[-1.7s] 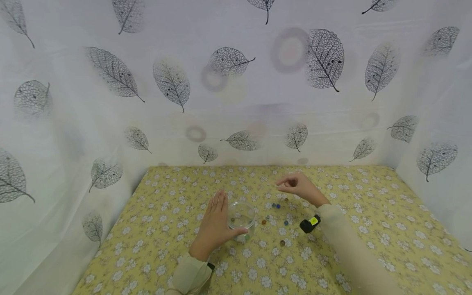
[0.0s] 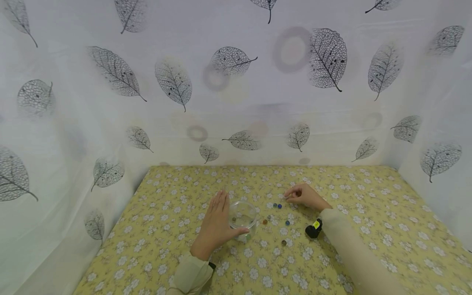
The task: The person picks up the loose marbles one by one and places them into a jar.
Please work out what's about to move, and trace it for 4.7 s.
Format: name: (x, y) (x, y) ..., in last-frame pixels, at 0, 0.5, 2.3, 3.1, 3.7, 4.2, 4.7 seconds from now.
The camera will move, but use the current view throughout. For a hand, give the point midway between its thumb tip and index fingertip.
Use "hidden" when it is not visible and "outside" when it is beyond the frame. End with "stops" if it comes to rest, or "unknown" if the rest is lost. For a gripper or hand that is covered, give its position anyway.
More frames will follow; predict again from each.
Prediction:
yellowish glass marble: (288, 200) (288, 200) (292, 201) (294, 199) (291, 193) (287, 191) (279, 189)
right hand: (286, 199) (286, 202) (290, 203) (292, 200) (290, 195) (285, 192) (278, 190)

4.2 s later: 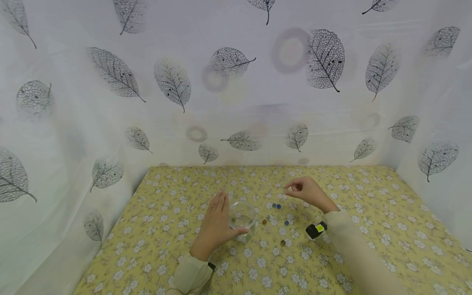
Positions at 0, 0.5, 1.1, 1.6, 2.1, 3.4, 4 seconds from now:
yellowish glass marble: (285, 191) (278, 189) (266, 189) (260, 192) (252, 198) (244, 217) hidden
right hand: (284, 192) (277, 190) (265, 191) (257, 193) (250, 199) (244, 202) (251, 197)

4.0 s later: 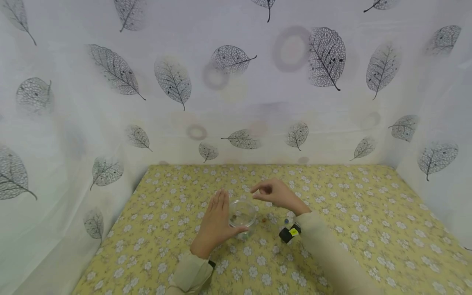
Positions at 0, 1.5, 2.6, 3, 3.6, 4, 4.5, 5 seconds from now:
right hand: (251, 196) (279, 208) (284, 221) (285, 222) (285, 223) (287, 224) stops

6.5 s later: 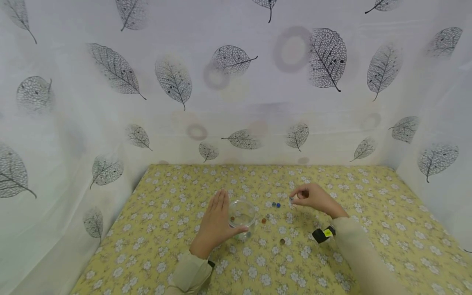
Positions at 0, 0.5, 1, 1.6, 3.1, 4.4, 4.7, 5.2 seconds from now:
blue-green glass marble: (291, 199) (285, 192) (276, 191) (264, 195) (248, 201) (248, 216) stops
right hand: (291, 201) (284, 194) (275, 193) (262, 197) (247, 203) (252, 202) (258, 202) (271, 214)

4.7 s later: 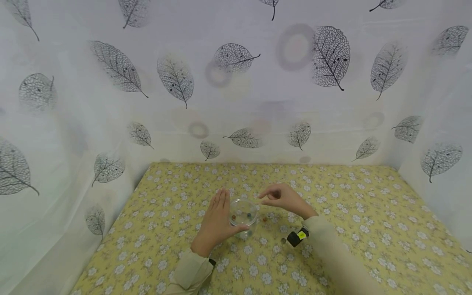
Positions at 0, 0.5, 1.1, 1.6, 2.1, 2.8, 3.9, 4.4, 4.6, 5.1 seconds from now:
olive-brown glass marble: (283, 240) (283, 240) (283, 240) (283, 240) (283, 240) (283, 240) (284, 239) (285, 231) (286, 226) (285, 213)
right hand: (260, 201) (272, 213) (280, 227) (280, 236) (281, 239) (281, 242) (282, 242) (284, 232) (285, 227) (284, 214)

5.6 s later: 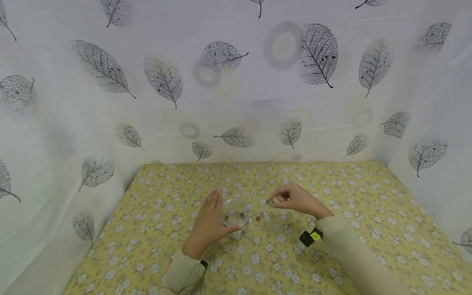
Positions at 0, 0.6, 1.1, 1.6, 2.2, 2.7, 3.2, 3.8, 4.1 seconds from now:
olive-brown glass marble: (271, 202) (261, 197) (251, 194) (244, 197) (238, 199) (235, 200) (234, 217) hidden hidden
right hand: (270, 204) (259, 198) (250, 195) (242, 198) (237, 201) (233, 201) (234, 201) (244, 195) (254, 193)

